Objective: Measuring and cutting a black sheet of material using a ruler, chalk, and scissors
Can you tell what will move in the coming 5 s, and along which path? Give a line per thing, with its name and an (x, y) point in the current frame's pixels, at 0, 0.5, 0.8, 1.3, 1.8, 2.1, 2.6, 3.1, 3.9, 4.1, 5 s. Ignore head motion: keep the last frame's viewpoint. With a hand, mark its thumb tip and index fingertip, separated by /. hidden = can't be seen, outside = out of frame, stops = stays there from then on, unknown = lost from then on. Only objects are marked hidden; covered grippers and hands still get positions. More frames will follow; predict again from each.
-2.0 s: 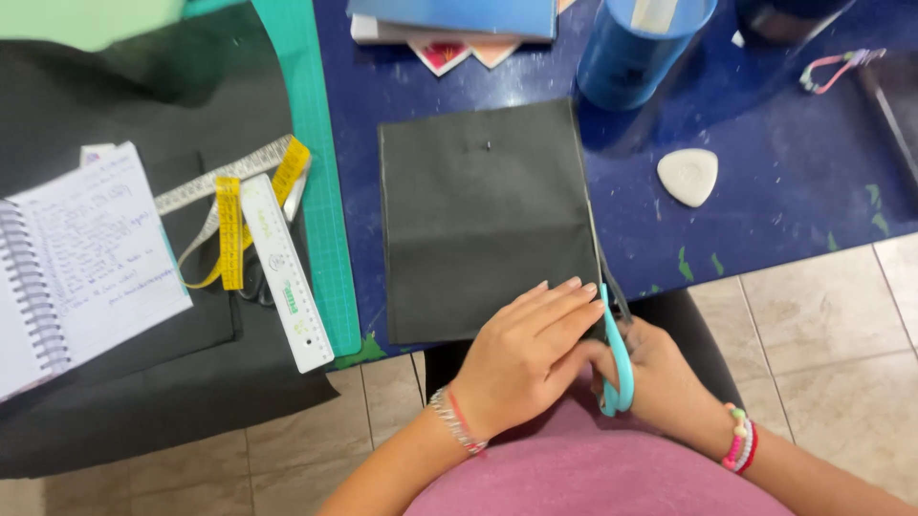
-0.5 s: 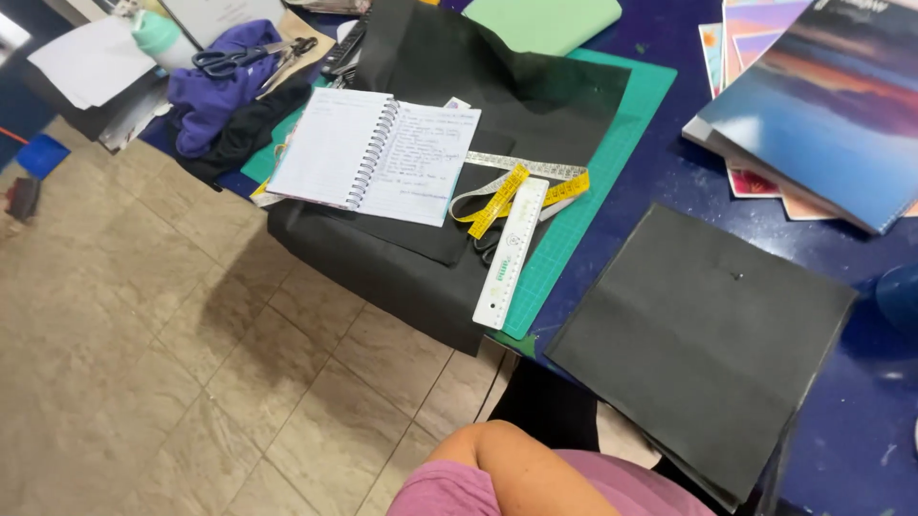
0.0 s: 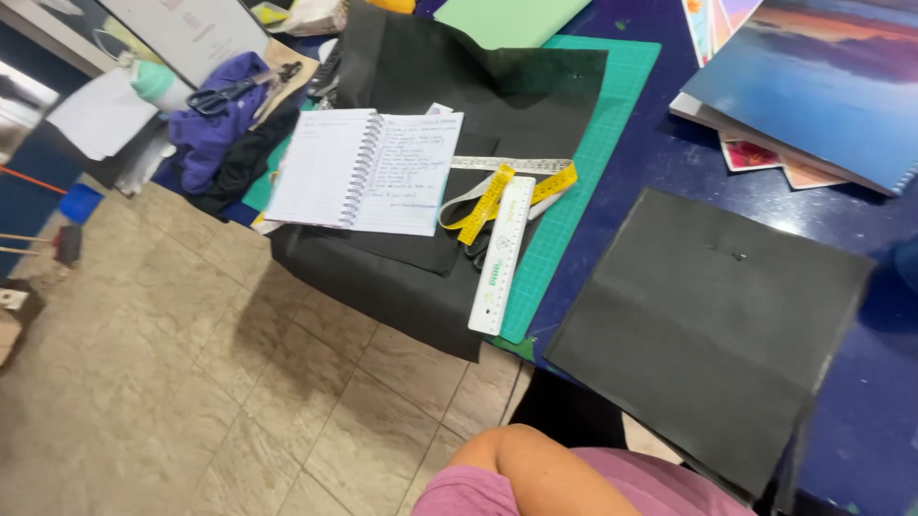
turquoise-handled scissors: hidden outside outside (756, 328) (739, 214) (670, 243) outside outside outside outside outside
pinned black fabric rectangle: (713, 338) (713, 338) (713, 338) (713, 338) (713, 338) (713, 338) (713, 338) (700, 316) (720, 313) (716, 314) (714, 306)

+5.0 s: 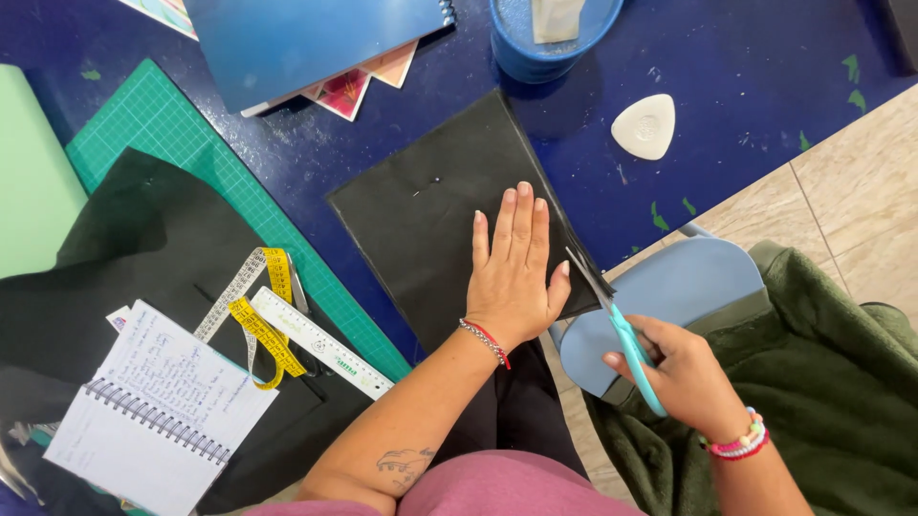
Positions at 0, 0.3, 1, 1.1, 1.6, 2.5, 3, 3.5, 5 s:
turquoise-handled scissors: (617, 315) (619, 320) (592, 286) (590, 282) (583, 275) (581, 271) (582, 271) (579, 267) (574, 259)
pinned black fabric rectangle: (462, 222) (459, 223) (453, 220) (453, 220) (448, 218) (449, 214) (447, 213) (445, 213) (440, 209)
right hand: (610, 361)/(615, 327) (605, 361)/(634, 333) (586, 319)/(628, 300) (585, 315)/(626, 299) (577, 301)/(617, 289) (568, 302)/(614, 294) (569, 301)/(616, 296) (564, 291)/(613, 289) (564, 284)/(612, 279)

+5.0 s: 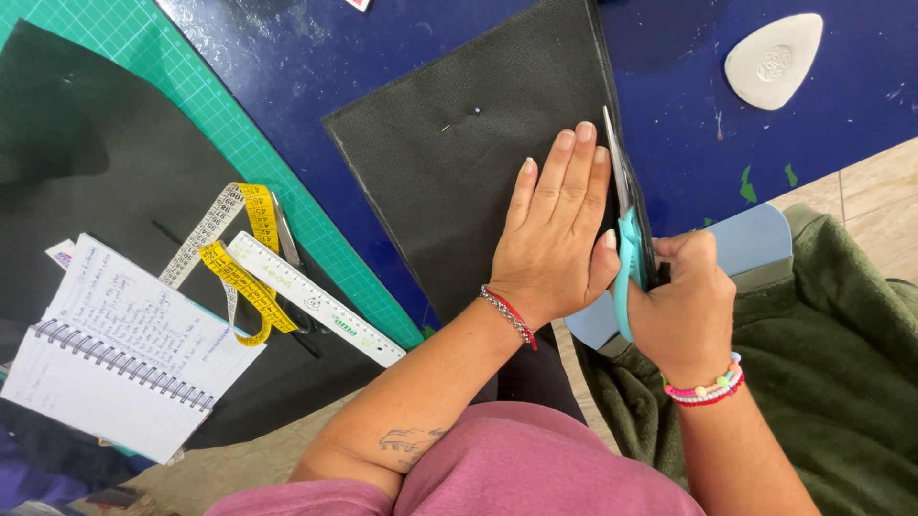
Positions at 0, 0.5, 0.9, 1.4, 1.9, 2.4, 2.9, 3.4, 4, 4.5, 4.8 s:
turquoise-handled scissors: (628, 222) (630, 220) (631, 205) (631, 195) (629, 196) (626, 176) (621, 175) (619, 168) (620, 155) (619, 141) (617, 135)
left hand: (612, 231)/(608, 148) (611, 232)/(607, 148) (613, 234)/(604, 148) (607, 233)/(596, 152) (609, 237)/(594, 152) (606, 237)/(582, 155) (605, 240)/(579, 154) (604, 245)/(575, 155) (610, 254)/(568, 155) (614, 255)/(572, 149) (609, 247)/(598, 152)
right hand: (613, 252)/(670, 250) (617, 252)/(670, 251) (627, 246)/(670, 235) (620, 242)/(665, 233) (618, 245)/(663, 233) (603, 230)/(667, 222) (597, 227)/(660, 226) (594, 223)/(663, 222) (587, 209)/(663, 208) (590, 197)/(663, 193) (590, 192)/(661, 188)

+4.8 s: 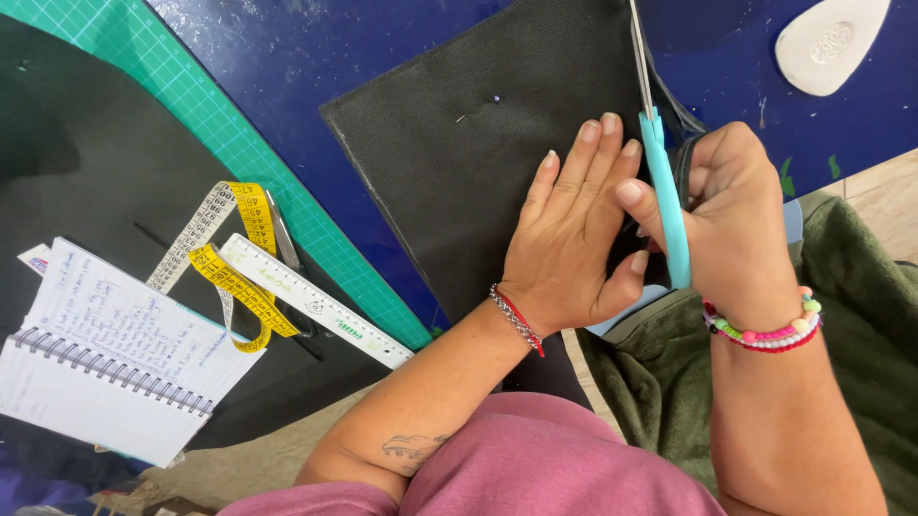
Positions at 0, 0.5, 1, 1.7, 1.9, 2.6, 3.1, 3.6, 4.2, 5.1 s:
turquoise-handled scissors: (651, 123) (651, 118) (653, 93) (801, 201) (812, 225) (801, 264) (837, 231) (856, 254) (767, 330) (837, 227)
pinned black fabric rectangle: (496, 139) (497, 139) (497, 138) (505, 157) (510, 163) (523, 188) (522, 197) (522, 197) (531, 204) (576, 262)
thin black fabric strip: (674, 103) (674, 103) (674, 103) (782, 102) (804, 126) (806, 164) (796, 84) (767, 82) (726, 123) (726, 123)
left hand: (647, 252)/(633, 144) (639, 243)/(632, 144) (638, 246)/(631, 145) (639, 238)/(640, 152) (661, 243)/(649, 152) (683, 258)/(656, 167) (658, 429)/(662, 392) (624, 408)/(611, 374) (449, 149)/(450, 110) (467, 330)/(464, 318)
right hand: (619, 187)/(698, 182) (617, 180)/(695, 176) (617, 153)/(703, 147) (774, 276)/(767, 222) (778, 294)/(777, 242) (771, 325)/(863, 209) (803, 279)/(768, 231) (843, 316)/(782, 256) (695, 335)/(719, 321) (728, 239)/(801, 213)

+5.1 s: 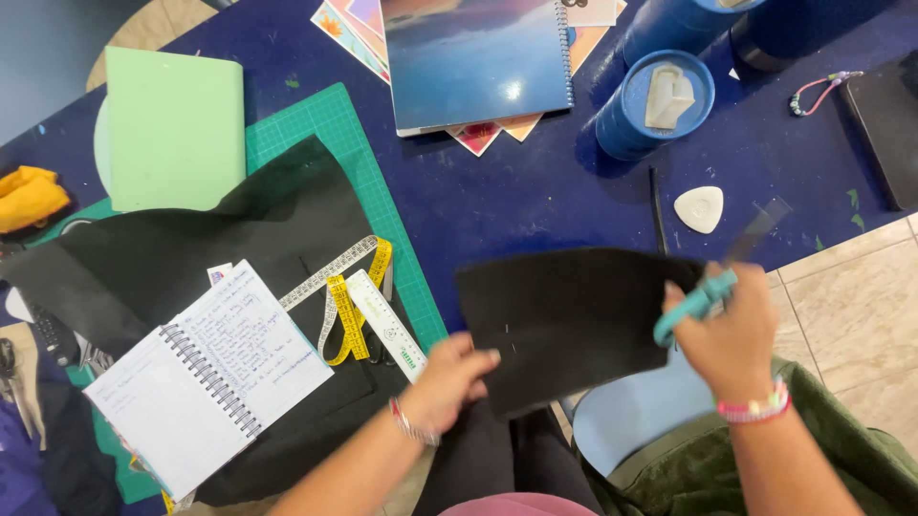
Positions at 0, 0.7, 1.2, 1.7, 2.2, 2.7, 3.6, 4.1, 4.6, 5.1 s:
turquoise-handled scissors: (720, 284) (685, 329) (603, 456) (587, 443) (585, 449) (586, 452) (584, 443) (588, 441) stops
pinned black fabric rectangle: (577, 324) (531, 290) (521, 290) (528, 291) (530, 292) (532, 297) (544, 298) (541, 295) (545, 297) (548, 299)
left hand: (500, 355)/(498, 348) (541, 383)/(531, 399) (588, 386)/(582, 389) (587, 402)/(577, 407) (585, 409)/(575, 410) (587, 413)/(578, 417) (594, 391)/(578, 390) (588, 398)/(573, 396) (593, 399)/(580, 397) (589, 412)/(574, 408)
right hand: (665, 292)/(702, 279) (644, 362)/(656, 317) (588, 481)/(581, 446) (568, 465)/(564, 446) (567, 463)/(563, 448) (568, 466)/(565, 459) (565, 460)/(564, 446) (568, 455)/(565, 448) (569, 457)/(565, 458) (571, 450)/(582, 444)

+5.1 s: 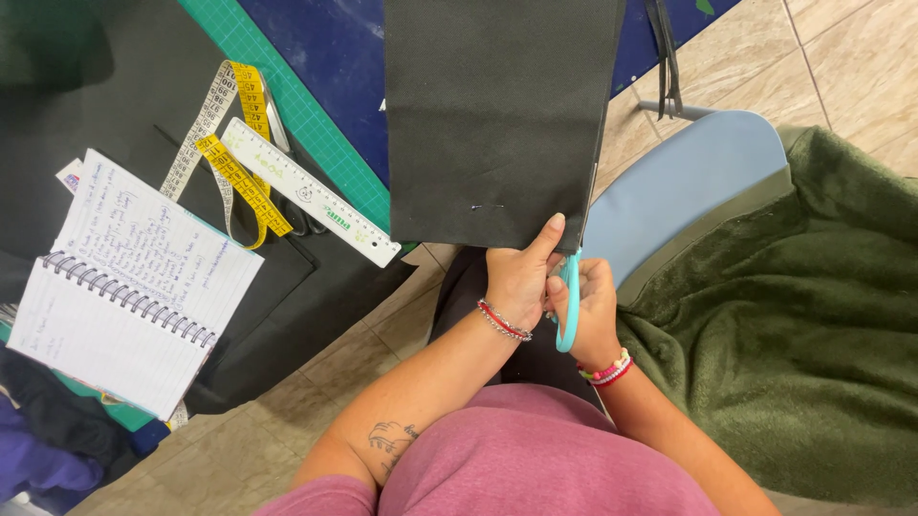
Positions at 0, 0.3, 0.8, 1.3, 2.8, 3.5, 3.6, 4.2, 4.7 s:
turquoise-handled scissors: (575, 258) (575, 258) (575, 251) (578, 244) (585, 219) (582, 219) (581, 219) stops
pinned black fabric rectangle: (498, 109) (496, 113) (500, 116) (496, 120) (500, 129) (495, 130) (495, 132) (490, 138) (487, 142)
left hand: (564, 230)/(549, 231) (563, 233)/(549, 232) (561, 236)/(547, 230) (562, 239)/(548, 232) (562, 234)/(552, 231) (546, 237)/(540, 230) (551, 238)/(541, 226) (551, 239)/(539, 223) (540, 242)/(527, 222)
right hand: (550, 276)/(564, 268) (552, 276)/(564, 271) (548, 270)/(564, 264) (554, 267)/(569, 262) (556, 244)/(571, 245) stops

